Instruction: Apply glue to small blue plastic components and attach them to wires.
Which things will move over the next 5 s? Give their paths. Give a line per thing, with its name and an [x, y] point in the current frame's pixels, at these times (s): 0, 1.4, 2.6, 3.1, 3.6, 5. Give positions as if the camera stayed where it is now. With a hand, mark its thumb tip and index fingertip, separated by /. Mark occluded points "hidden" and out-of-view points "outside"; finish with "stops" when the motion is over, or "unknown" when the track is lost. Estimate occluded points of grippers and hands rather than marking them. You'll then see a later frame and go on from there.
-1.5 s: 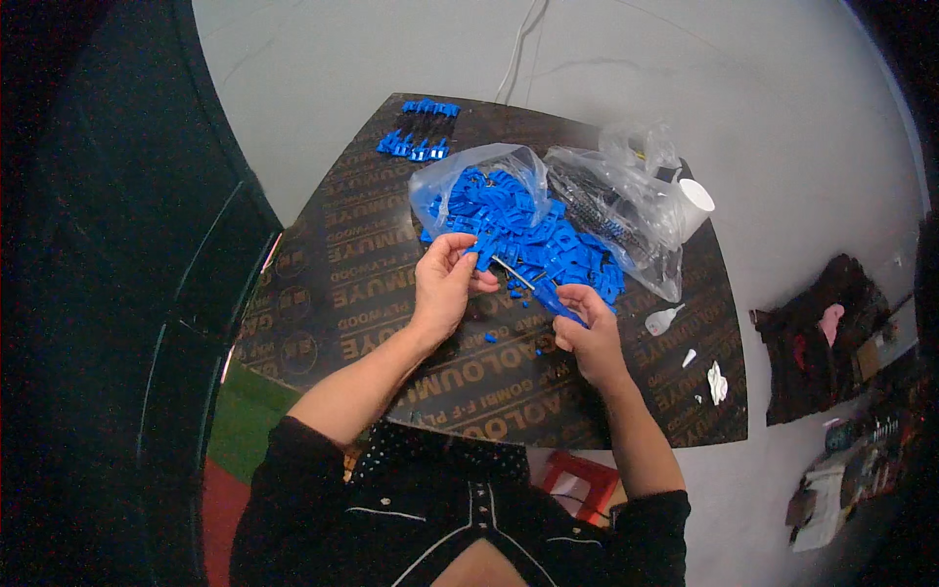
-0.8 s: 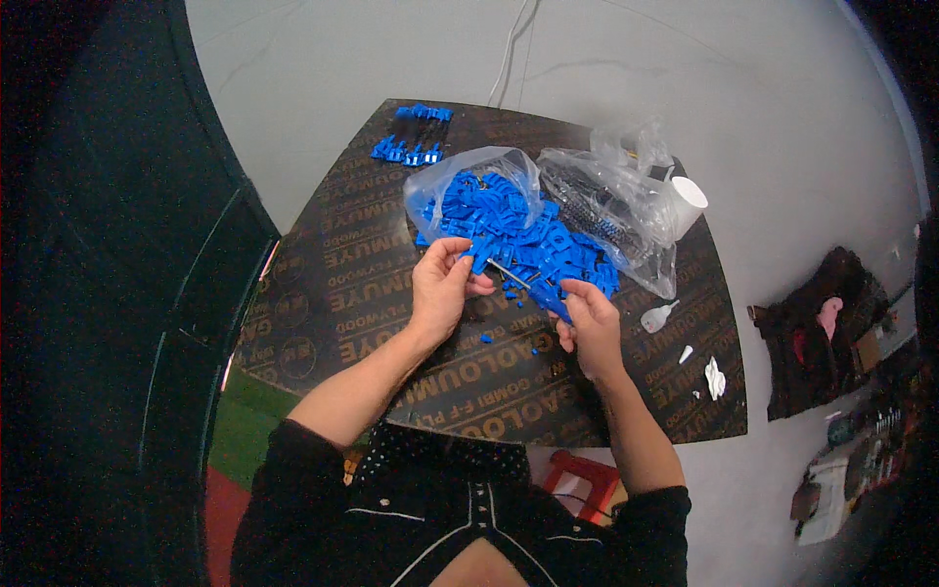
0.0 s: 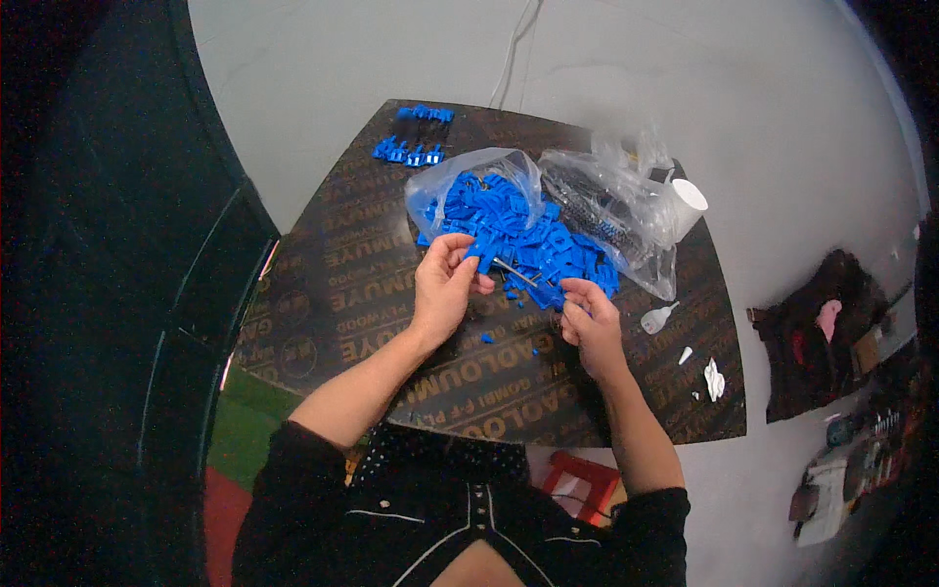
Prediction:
blue-handled screwdriver: [541, 292] [559, 289] [566, 279] [567, 276] [590, 266] [514, 329]
rectangular blue plastic clip: [481, 255] [487, 261] [489, 249] [493, 246] [497, 251] [532, 303]
left hand: [472, 258]/[471, 240] [472, 254]/[478, 250] [467, 244]/[478, 235] [476, 255]/[478, 234] [481, 264]/[480, 238] [520, 310]/[521, 298]
right hand: [566, 305]/[562, 286] [583, 306]/[580, 285] [589, 297]/[585, 280] [587, 297]/[583, 281] [607, 286]/[598, 271] [536, 346]/[540, 324]

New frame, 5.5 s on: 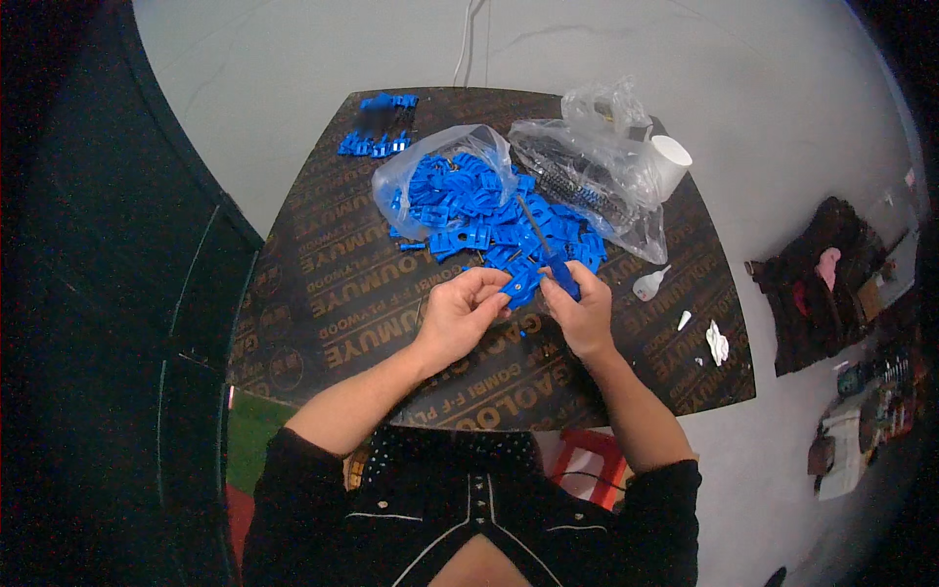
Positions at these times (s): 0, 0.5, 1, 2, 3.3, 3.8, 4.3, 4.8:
blue-handled screwdriver: [555, 263] [503, 310] [500, 329] [532, 265] [518, 276] [519, 276] [527, 272] [527, 274]
rectangular blue plastic clip: [521, 286] [513, 281] [516, 282] [449, 230] [453, 233] [448, 240] stops
left hand: [504, 295]/[508, 282] [500, 292]/[499, 274] [503, 297]/[500, 276] [428, 235]/[436, 223] [434, 233]/[441, 220] [429, 228]/[438, 228] [435, 233]/[440, 231] [436, 236]/[441, 233]
right hand: [544, 281]/[545, 276] [526, 325]/[532, 302] [526, 330]/[531, 310] [546, 292]/[545, 273] [534, 303]/[535, 273] [536, 301]/[538, 276] [548, 296]/[553, 274] [549, 297]/[556, 277]

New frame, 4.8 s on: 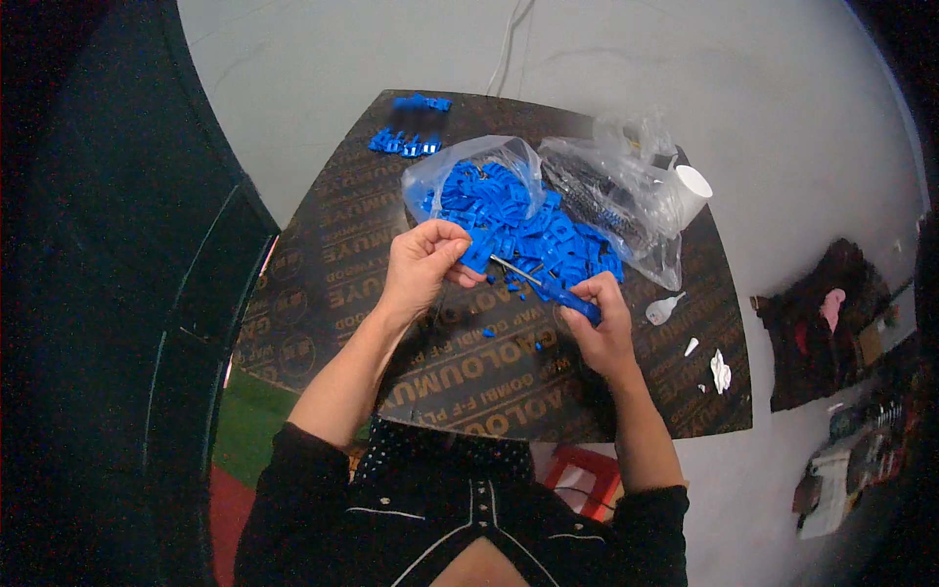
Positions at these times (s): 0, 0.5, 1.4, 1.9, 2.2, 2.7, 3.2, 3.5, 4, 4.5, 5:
blue-handled screwdriver: [549, 288] [548, 290] [591, 277] [559, 306] [524, 333] [572, 286] [615, 282] [634, 324] [631, 329] stops
rectangular blue plastic clip: [478, 251] [479, 252] [513, 274] [534, 303] [534, 302] [537, 306] [514, 281] [497, 270] [491, 317] [469, 383] [460, 392]
left hand: [465, 241]/[469, 238] [466, 242]/[468, 240] [492, 265]/[499, 253] [512, 298]/[518, 285] [513, 299]/[518, 287] [515, 302]/[525, 295] [492, 270]/[500, 267] [477, 255]/[487, 252] [469, 297]/[480, 292] [453, 354]/[467, 351] [452, 394]/[457, 365]
right hand: [567, 312]/[577, 293] [565, 312]/[574, 299] [568, 299]/[569, 288] [544, 322]/[553, 309] [534, 342]/[540, 324] [554, 304]/[562, 298] [615, 299]/[618, 283] [632, 354]/[646, 325] [628, 349]/[636, 332] [498, 361]/[500, 351] [476, 373]/[484, 373]

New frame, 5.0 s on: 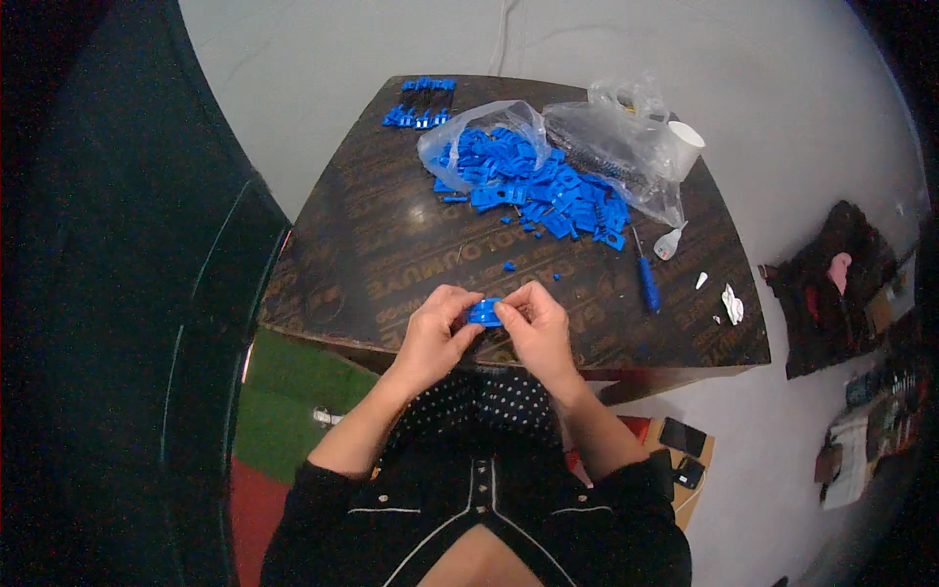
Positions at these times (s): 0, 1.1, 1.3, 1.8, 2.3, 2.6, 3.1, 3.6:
rectangular blue plastic clip: [486, 313] [480, 279] [477, 267] [483, 262] stops
tiny blue plastic cap: [556, 276] [556, 276] [556, 276] [556, 276] hidden hidden hidden [559, 308]
left hand: [477, 328]/[480, 297] [464, 303]/[462, 277] [461, 290]/[459, 260] [520, 290]/[527, 280] [542, 288]/[543, 282] [578, 289]/[567, 292] [551, 288]/[546, 303] [554, 296]/[548, 310]
right hand: [498, 306]/[506, 307] [538, 299]/[543, 292] [582, 286]/[585, 282] [625, 285]/[625, 284] [623, 290]/[623, 289] [597, 292]/[601, 286] [559, 308]/[566, 300] [570, 311]/[573, 305]

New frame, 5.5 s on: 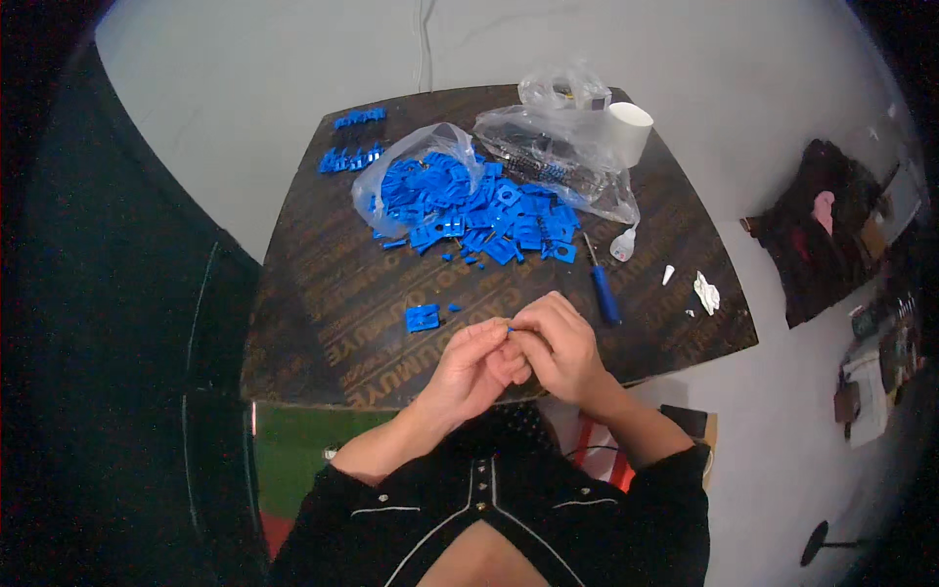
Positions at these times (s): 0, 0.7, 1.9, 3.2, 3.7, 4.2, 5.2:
tiny blue plastic cap: [508, 332] hidden [487, 316] [455, 326] [458, 326] stops
small white glue bottle: [624, 245] [624, 245] [624, 243] [515, 349] [515, 347] [516, 346] [522, 343]
left hand: [494, 324]/[505, 336] [494, 330]/[504, 340] [476, 316]/[488, 326] [441, 329]/[458, 321] [442, 328]/[459, 321] [447, 329]/[457, 321] [455, 329]/[463, 324]
right hand: [522, 334]/[522, 326] [512, 334]/[518, 331] [619, 249]/[633, 233] [528, 357]/[510, 335] [527, 356]/[508, 332] [528, 354]/[511, 331] [529, 353]/[519, 327]

